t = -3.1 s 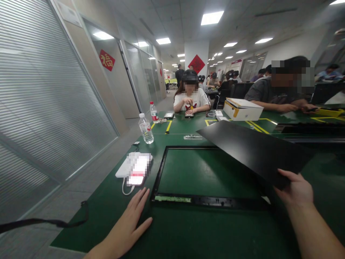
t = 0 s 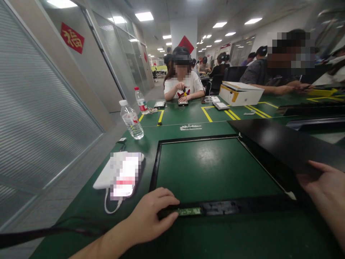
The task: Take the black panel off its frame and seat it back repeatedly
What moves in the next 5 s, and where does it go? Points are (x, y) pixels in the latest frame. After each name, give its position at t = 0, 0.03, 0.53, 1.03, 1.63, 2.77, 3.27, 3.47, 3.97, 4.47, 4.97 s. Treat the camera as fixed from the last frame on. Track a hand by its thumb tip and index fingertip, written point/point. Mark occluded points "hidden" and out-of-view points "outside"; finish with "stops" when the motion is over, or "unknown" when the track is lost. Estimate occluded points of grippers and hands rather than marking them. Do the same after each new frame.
black flat panel: (291, 146) (290, 145) (254, 155) (215, 166) (200, 164) (204, 167) stops
left hand: (174, 213)/(181, 207) (174, 212)/(181, 206) (160, 175)/(165, 167) (148, 175)/(153, 162) (151, 171)/(152, 158) (157, 175)/(157, 162) (159, 176)/(160, 163) (159, 177)/(162, 164) (163, 181)/(160, 166) stops

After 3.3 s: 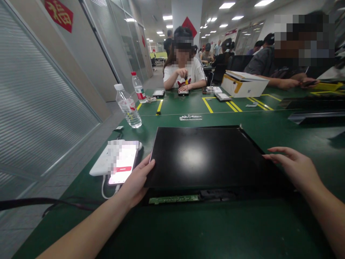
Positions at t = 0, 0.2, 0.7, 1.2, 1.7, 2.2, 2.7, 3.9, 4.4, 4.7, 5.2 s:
left hand: (157, 163)/(158, 152) (157, 164)/(161, 152) (161, 168)/(158, 154) (162, 168)/(158, 155) (162, 169)/(158, 156) (162, 170)/(158, 156) (162, 169)/(158, 156) (162, 168)/(157, 153) (161, 168)/(157, 153) (161, 169)/(157, 157) (158, 170)/(158, 160)

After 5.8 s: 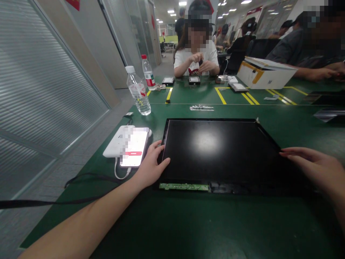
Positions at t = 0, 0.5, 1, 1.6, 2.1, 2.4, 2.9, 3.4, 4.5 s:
left hand: (167, 158)/(168, 147) (168, 162)/(170, 147) (172, 176)/(177, 161) (166, 178)/(178, 166) (166, 177)/(180, 170) (170, 176)/(178, 163) (167, 159)/(170, 150) (174, 149)/(179, 140) (159, 157)/(171, 148)

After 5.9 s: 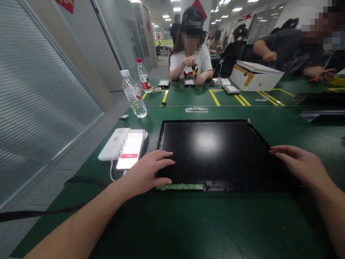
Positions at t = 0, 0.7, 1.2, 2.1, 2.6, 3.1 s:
left hand: (169, 179)/(176, 164) (168, 177)/(180, 174) (170, 173)/(176, 164) (157, 158)/(162, 148) (157, 158)/(163, 148) (158, 157)/(157, 150)

